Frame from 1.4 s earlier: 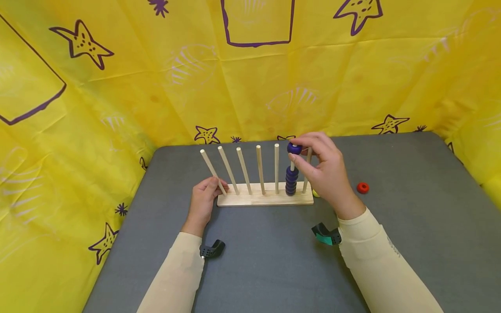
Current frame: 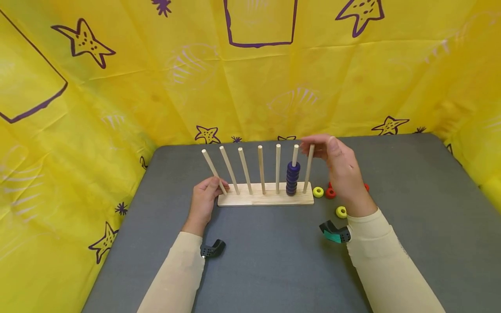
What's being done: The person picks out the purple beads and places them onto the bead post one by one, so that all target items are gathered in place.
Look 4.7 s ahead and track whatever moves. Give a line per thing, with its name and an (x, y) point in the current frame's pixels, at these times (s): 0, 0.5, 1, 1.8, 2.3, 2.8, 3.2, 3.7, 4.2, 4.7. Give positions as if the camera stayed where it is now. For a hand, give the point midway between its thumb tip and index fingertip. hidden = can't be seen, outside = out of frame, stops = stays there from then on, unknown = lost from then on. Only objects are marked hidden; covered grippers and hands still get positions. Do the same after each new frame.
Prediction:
right hand: (312, 140) (317, 141) (319, 142) (329, 158) (341, 171) (360, 185) (360, 196) (351, 206) (353, 210) (356, 212)

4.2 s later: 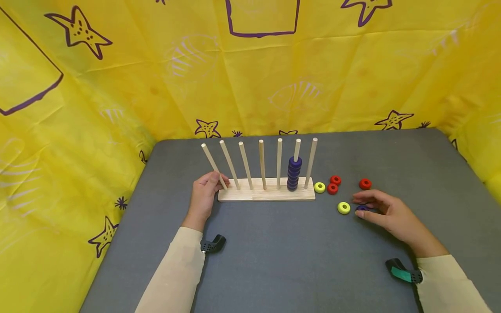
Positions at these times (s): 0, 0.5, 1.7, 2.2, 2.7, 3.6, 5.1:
purple bead: (362, 210) (362, 210) (363, 206) (364, 201) (361, 201) (354, 197) (325, 162)
right hand: (355, 206) (358, 208) (359, 206) (361, 203) (357, 203) (350, 199) (322, 167)

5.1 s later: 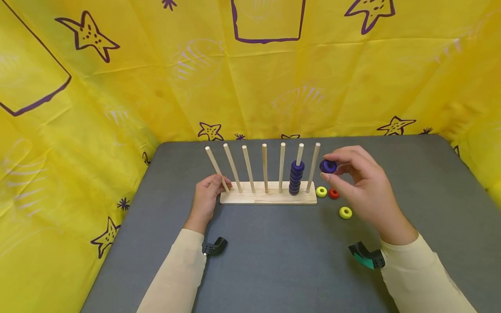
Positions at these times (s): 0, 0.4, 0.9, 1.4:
purple bead: (328, 166) (318, 153) (305, 145) (302, 146)
right hand: (324, 171) (313, 157) (300, 148) (297, 148)

